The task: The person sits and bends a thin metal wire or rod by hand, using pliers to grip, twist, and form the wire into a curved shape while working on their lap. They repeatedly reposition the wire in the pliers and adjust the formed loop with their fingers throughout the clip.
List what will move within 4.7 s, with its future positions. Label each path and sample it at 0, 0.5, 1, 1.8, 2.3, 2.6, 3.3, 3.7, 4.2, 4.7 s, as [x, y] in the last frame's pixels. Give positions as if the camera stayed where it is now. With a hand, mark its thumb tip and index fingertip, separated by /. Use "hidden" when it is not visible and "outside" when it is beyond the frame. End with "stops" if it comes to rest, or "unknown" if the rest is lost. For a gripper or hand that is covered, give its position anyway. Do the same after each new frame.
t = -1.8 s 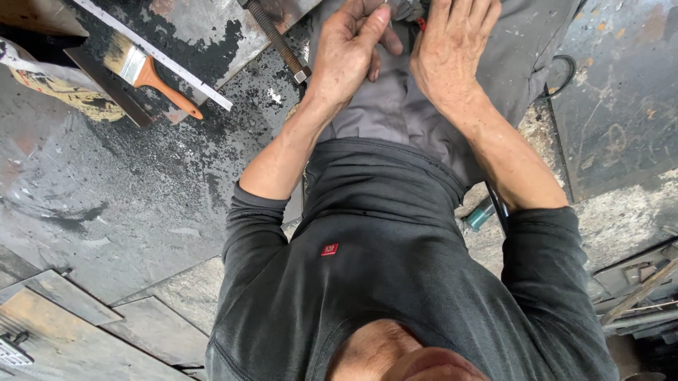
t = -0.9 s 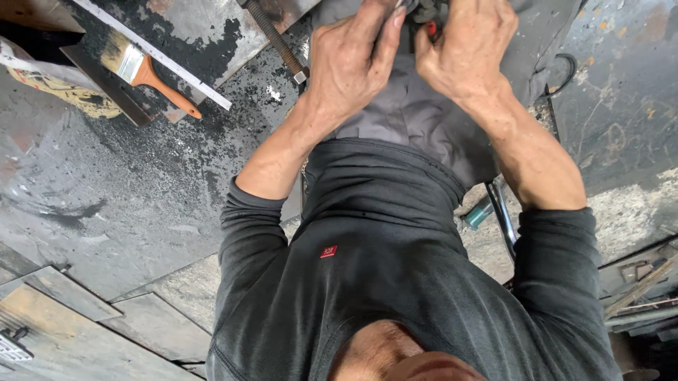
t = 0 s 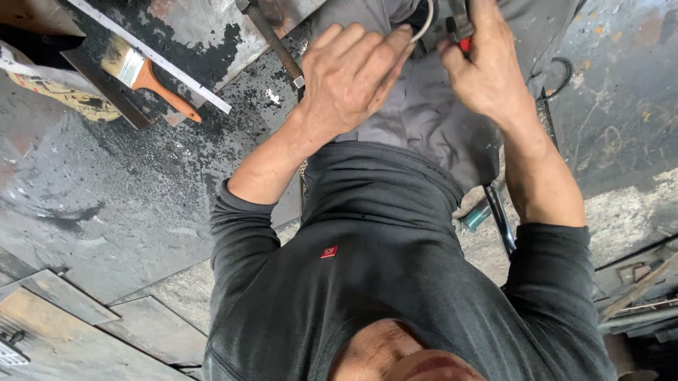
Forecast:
red and black handled pliers: [461, 34] [448, 65] [446, 64] [425, 73] [412, 84] [405, 88] [411, 81] [421, 78] [421, 87] [420, 89]
thin bent metal wire: [426, 23] [425, 36] [441, 41] [443, 37] [429, 44] [428, 55] [406, 34] [436, 32] [441, 55] [445, 58]
left hand: [404, 48]/[405, 28] [388, 75]/[394, 58] [404, 82]/[405, 60] [413, 71]/[409, 51] [391, 42]/[407, 20] [382, 24]/[416, 56] [413, 57]/[412, 46] [410, 74]/[393, 66] [409, 76]/[402, 72] [409, 77]/[409, 71]
right hand: [449, 45]/outside [437, 107]/[412, 57] [421, 95]/[405, 67] [407, 109]/[398, 89] [390, 112]/[401, 112] [383, 114]/[398, 115] [390, 107]/[394, 117] [402, 109]/[411, 109] [402, 116]/[403, 110] [402, 121]/[400, 107]

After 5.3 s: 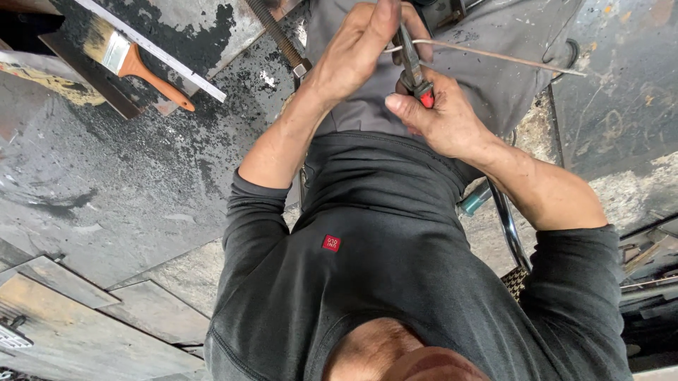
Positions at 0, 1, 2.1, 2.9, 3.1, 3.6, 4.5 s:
red and black handled pliers: [412, 71] [407, 89] [392, 134] [435, 84] [440, 94] [493, 55] [462, 46]
thin bent metal wire: [440, 43] [438, 57] [434, 111] [438, 31] outside [410, 6] [429, 1]
left hand: [382, 13]/[422, 53] [406, 32]/[414, 62] [395, 87]/[410, 110] [409, 64]/[414, 58] [377, 10]/[406, 12] [390, 37]/[396, 11] [408, 34]/[422, 18]
right hand: [388, 101]/[403, 104] [388, 123]/[391, 116] [368, 172]/[376, 150] [424, 131]/[375, 108] [426, 132]/[413, 75] [481, 66]/[517, 46] [444, 65]/[466, 53]

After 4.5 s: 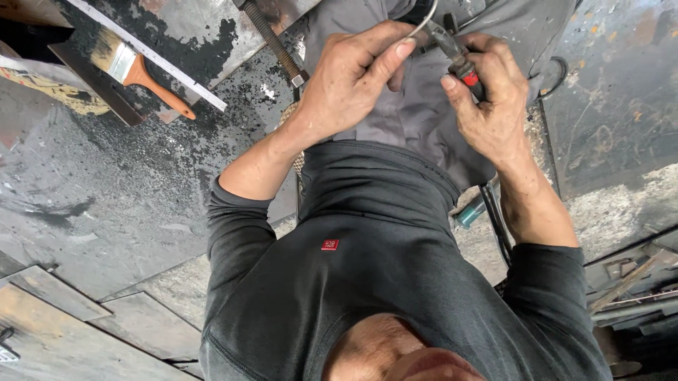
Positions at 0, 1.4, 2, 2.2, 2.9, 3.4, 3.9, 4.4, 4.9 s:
red and black handled pliers: [459, 60] [441, 77] [436, 94] [457, 68] [460, 74] [442, 79] [452, 57] [442, 58] [425, 70]
thin bent metal wire: [428, 18] [437, 31] [441, 43] [460, 37] [467, 33] [453, 38] [452, 19] [439, 19] [434, 18]
left hand: [410, 47]/[422, 33] [431, 78]/[429, 25] [435, 89]/[399, 69] [450, 70]/[429, 57] [433, 63]/[452, 14] [415, 31]/[432, 24] [435, 19]/[428, 17] outside/[407, 17] outside/[401, 22]
right hand: [441, 78]/[462, 67] [421, 95]/[440, 76] [407, 118]/[420, 96] [429, 97]/[437, 71] [441, 90]/[462, 84] [416, 118]/[427, 105] [447, 75]/[461, 49] [429, 77]/[454, 77] [409, 111]/[420, 95]

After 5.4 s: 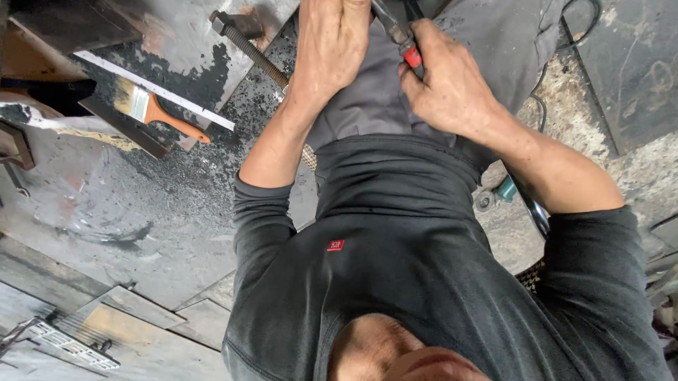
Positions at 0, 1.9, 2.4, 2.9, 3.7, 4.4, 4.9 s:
red and black handled pliers: [400, 36] hidden [463, 20] [417, 43] [401, 54] stops
thin bent metal wire: [379, 2] [363, 2] [344, 7] [359, 12] [371, 23] [373, 36] [372, 35]
left hand: outside/[359, 1] outside outside outside [340, 14]/outside [332, 12]/[348, 26] [311, 33]/[349, 35]

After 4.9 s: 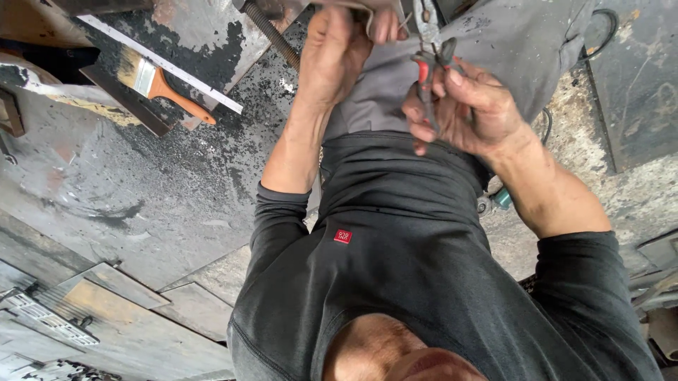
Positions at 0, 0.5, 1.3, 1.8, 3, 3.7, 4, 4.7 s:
red and black handled pliers: [431, 47] [442, 48] [447, 43] [439, 38] [418, 62] [424, 91] [421, 78] [423, 69]
thin bent metal wire: [403, 21] [387, 53] [408, 17] outside [401, 46] [415, 76] [416, 59] [389, 61]
left hand: [339, 12]/[377, 19] [386, 33]/[407, 6] [375, 6]/outside outside outside/[402, 15] [422, 22]/[424, 54] [412, 15]/[412, 42] [397, 7]/[400, 35]
right hand: [456, 73]/[443, 95] [457, 83]/[458, 87] [444, 88]/[436, 73] [427, 75]/[456, 69] [415, 74]/[427, 39] [432, 116]/[437, 87] [427, 102]/[428, 60] [443, 76]/[434, 20]

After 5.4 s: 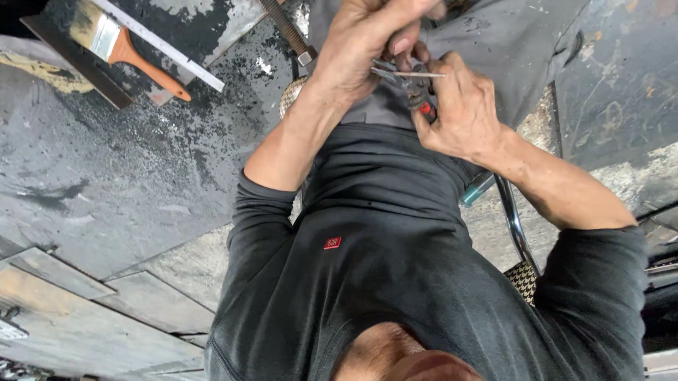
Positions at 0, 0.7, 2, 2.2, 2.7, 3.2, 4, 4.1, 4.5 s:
red and black handled pliers: [414, 90] [413, 75] [423, 79] [431, 79] [437, 71] [432, 88] [426, 76] [439, 80] [430, 93]
thin bent metal wire: [398, 73] [393, 59] [389, 61] [388, 71] [385, 78] [383, 82] [381, 70] [373, 73] [374, 88]
left hand: outside/[431, 15] [414, 4]/[404, 34] unknown
right hand: [422, 101]/[430, 66] [422, 96]/[418, 45] [414, 99]/[412, 43] [431, 85]/[422, 41] [450, 72]/[433, 43] [425, 85]/[428, 62] [419, 88]/[417, 56] [416, 83]/[419, 46] [417, 101]/[430, 72]

